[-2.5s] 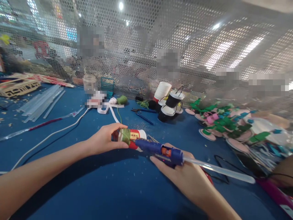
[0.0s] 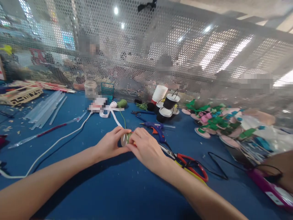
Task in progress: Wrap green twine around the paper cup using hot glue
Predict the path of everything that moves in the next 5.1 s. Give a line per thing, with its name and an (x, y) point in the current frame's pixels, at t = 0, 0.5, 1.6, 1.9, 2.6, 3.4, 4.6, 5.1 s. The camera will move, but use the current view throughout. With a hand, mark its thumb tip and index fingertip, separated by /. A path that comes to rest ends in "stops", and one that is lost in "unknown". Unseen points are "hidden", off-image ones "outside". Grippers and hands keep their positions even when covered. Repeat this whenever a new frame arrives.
red and white paper cup: (129, 140) (138, 146) (144, 152) (144, 152) (143, 153) (139, 146) stops
green twine strand: (124, 120) (127, 124) (131, 124) (131, 124) (131, 126) (130, 127) (123, 118) (123, 118)
left hand: (131, 147)/(131, 132) (133, 148)/(130, 128) (138, 161)/(140, 131) (137, 162)/(142, 138) (134, 158)/(143, 143) (131, 151)/(136, 139) (130, 151)/(136, 144) (129, 148)/(134, 142)
right hand: (129, 142)/(131, 145) (138, 133)/(137, 130) (139, 134)/(138, 131) (139, 135)/(138, 132) (138, 137)/(137, 135) (140, 129)/(137, 129) (135, 151)/(136, 136) (135, 148)/(137, 136)

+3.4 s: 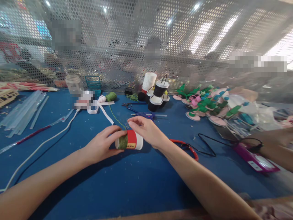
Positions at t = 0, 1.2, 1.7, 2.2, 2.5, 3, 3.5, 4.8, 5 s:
red and white paper cup: (130, 141) (128, 143) (128, 141) (127, 141) (128, 141) (127, 139) (124, 137) stops
blue hot glue gun: (146, 116) (146, 116) (146, 116) (146, 116) (146, 118) (153, 115) (147, 129) stops
green twine strand: (119, 122) (110, 113) stops
left hand: (121, 147)/(126, 133) (121, 147)/(125, 139) (119, 144)/(123, 137) (117, 143)/(122, 135) (117, 144)/(123, 136) (113, 140)/(122, 136) (110, 136)/(119, 132) stops
right hand: (129, 123)/(126, 123) (125, 146)/(126, 130) (125, 142)/(127, 130) (148, 111)/(146, 120) (147, 124)/(153, 127) (148, 125)/(151, 128) (141, 138)/(145, 143) (143, 142)/(147, 146) (143, 140)/(148, 145)

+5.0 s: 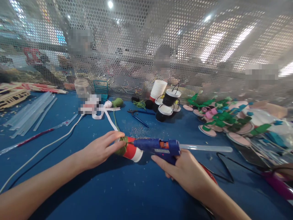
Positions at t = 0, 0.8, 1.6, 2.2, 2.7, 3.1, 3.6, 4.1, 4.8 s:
blue hot glue gun: (159, 148) (160, 146) (158, 143) (160, 146) (161, 150) (160, 149) (160, 148) (157, 145) (156, 126)
left hand: (111, 145)/(126, 144) (112, 145)/(125, 147) (112, 146)/(124, 150) (111, 145)/(125, 149) (115, 146)/(126, 145) (115, 147)/(124, 145) (115, 147)/(126, 147) (112, 146)/(125, 150) (116, 145)/(125, 146)

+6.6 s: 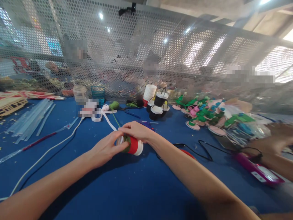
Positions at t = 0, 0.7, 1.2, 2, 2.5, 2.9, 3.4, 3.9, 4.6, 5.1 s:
red and white paper cup: (131, 145) (132, 146) (137, 151) (138, 152) (136, 153) (131, 142) (129, 139) (132, 147) (128, 146) (129, 143)
green twine strand: (117, 121) (134, 120) (134, 121) (129, 126) (126, 125) (116, 120) stops
left hand: (121, 146)/(128, 142) (128, 153)/(126, 138) (131, 161)/(131, 142) (128, 155)/(134, 147) (125, 156)/(133, 151) (125, 152)/(125, 137) (125, 151)/(121, 134) (124, 150)/(131, 142) (127, 164)/(130, 135) (128, 155)/(124, 138)
right hand: (118, 129)/(120, 136) (134, 123)/(135, 126) (134, 124)/(135, 129) (129, 133)/(132, 138) (126, 137)/(129, 141) (132, 124)/(129, 124) (131, 127)/(129, 124) (129, 142)/(127, 131) (127, 150)/(126, 131) (128, 147)/(129, 128)

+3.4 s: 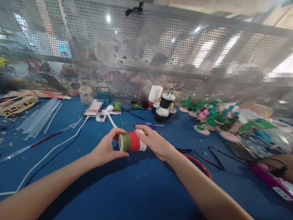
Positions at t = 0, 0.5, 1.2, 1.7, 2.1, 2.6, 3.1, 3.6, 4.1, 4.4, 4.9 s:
red and white paper cup: (132, 141) (136, 150) (132, 148) (133, 145) (133, 144) (133, 144) (132, 143) (133, 144) (131, 142) stops
blue hot glue gun: (149, 126) (149, 126) (149, 126) (149, 126) (149, 126) (149, 126) (149, 126) (149, 126) (155, 135) (154, 142) (152, 145)
left hand: (128, 153)/(125, 135) (127, 152)/(135, 145) (130, 167)/(134, 137) (131, 157)/(128, 139) (132, 152)/(128, 135) (130, 141)/(127, 138) (128, 140)/(125, 135) (128, 142)/(126, 135) (126, 141)/(125, 133) stops
right hand: (136, 129)/(134, 125) (133, 145)/(131, 133) (130, 152)/(130, 133) (131, 149)/(133, 129) (130, 146)/(134, 129) (130, 148)/(133, 131) (154, 122)/(150, 122) (152, 132)/(153, 134) (152, 144)/(151, 146) (149, 150)/(153, 158) (150, 151)/(149, 151)

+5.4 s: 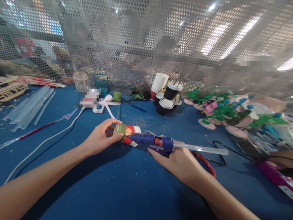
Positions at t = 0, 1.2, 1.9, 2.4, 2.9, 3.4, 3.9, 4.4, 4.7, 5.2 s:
blue hot glue gun: (155, 142) (156, 138) (158, 136) (156, 140) (154, 143) (154, 143) (156, 138) (159, 116) (150, 115) (144, 116)
left hand: (124, 134)/(122, 125) (123, 139)/(126, 127) (122, 140)/(127, 130) (124, 134)/(121, 125) (123, 131)/(120, 126) (123, 131)/(121, 128) (124, 133)/(121, 127) (123, 134)/(121, 124) (122, 137)/(123, 126) (123, 141)/(124, 128)
right hand: (150, 146)/(149, 146) (152, 144)/(155, 150) (154, 142)/(152, 144) (153, 145)/(150, 146) (152, 146)/(154, 151) (151, 147)/(153, 151) (153, 145)/(152, 148) (153, 125)/(158, 129) (149, 116)/(151, 122) (138, 118)/(140, 120)

